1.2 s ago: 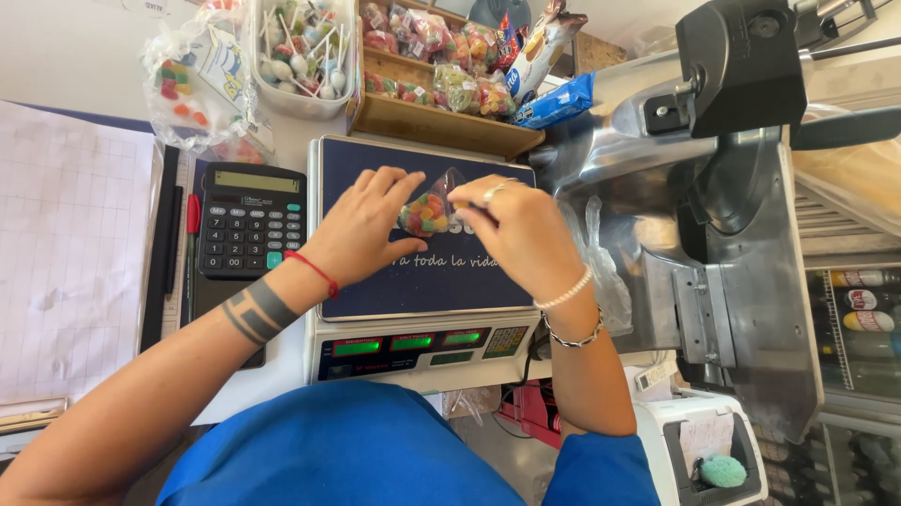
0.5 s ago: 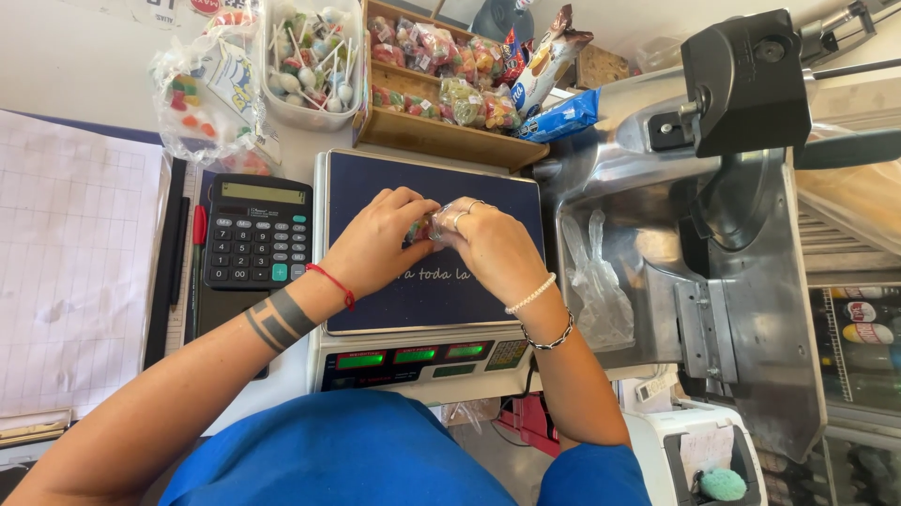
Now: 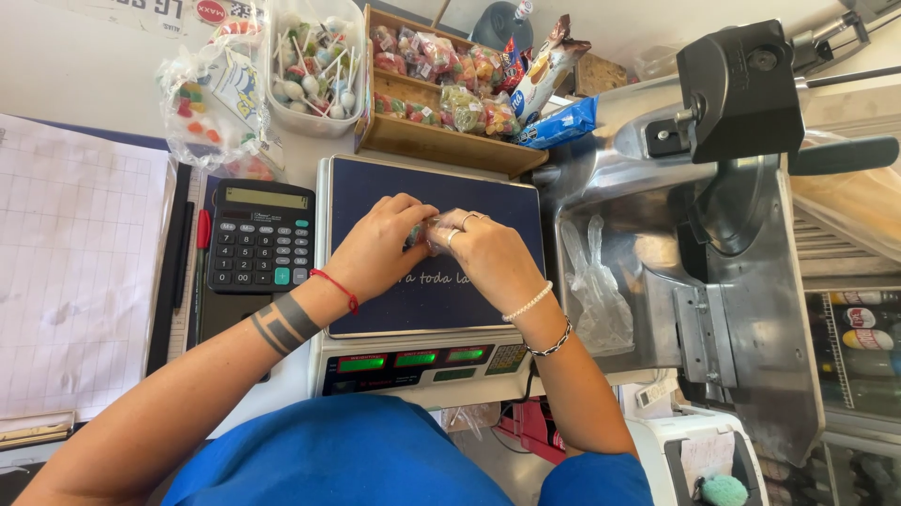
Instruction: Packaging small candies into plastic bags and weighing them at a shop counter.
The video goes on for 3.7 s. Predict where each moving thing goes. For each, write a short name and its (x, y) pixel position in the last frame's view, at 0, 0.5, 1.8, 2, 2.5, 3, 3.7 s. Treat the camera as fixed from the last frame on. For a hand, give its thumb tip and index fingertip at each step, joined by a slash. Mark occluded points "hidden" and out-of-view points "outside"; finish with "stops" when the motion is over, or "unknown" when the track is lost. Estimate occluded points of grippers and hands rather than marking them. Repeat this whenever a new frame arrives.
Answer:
small clear bag of colorful candies: (428, 232) (447, 230) (450, 230) (450, 230) (450, 230) (450, 228) outside
large printed plastic bag of gummy candies: (214, 101) (214, 101) (214, 101) (231, 89) (230, 109) (209, 98) (209, 98)
green gummy candy: hidden (508, 221) (190, 90) hidden hidden hidden hidden
left hand: (426, 248)/(430, 214) (416, 247)/(419, 201) (224, 111)/(248, 117) (246, 109)/(245, 103) (153, 51)/(161, 53) (403, 246)/(414, 170) outside
right hand: (436, 244)/(435, 240) (504, 226)/(500, 211) (348, 286)/(343, 266) (363, 291)/(359, 276) (402, 307)/(399, 294) (457, 242)/(460, 230) (527, 264)/(534, 242)

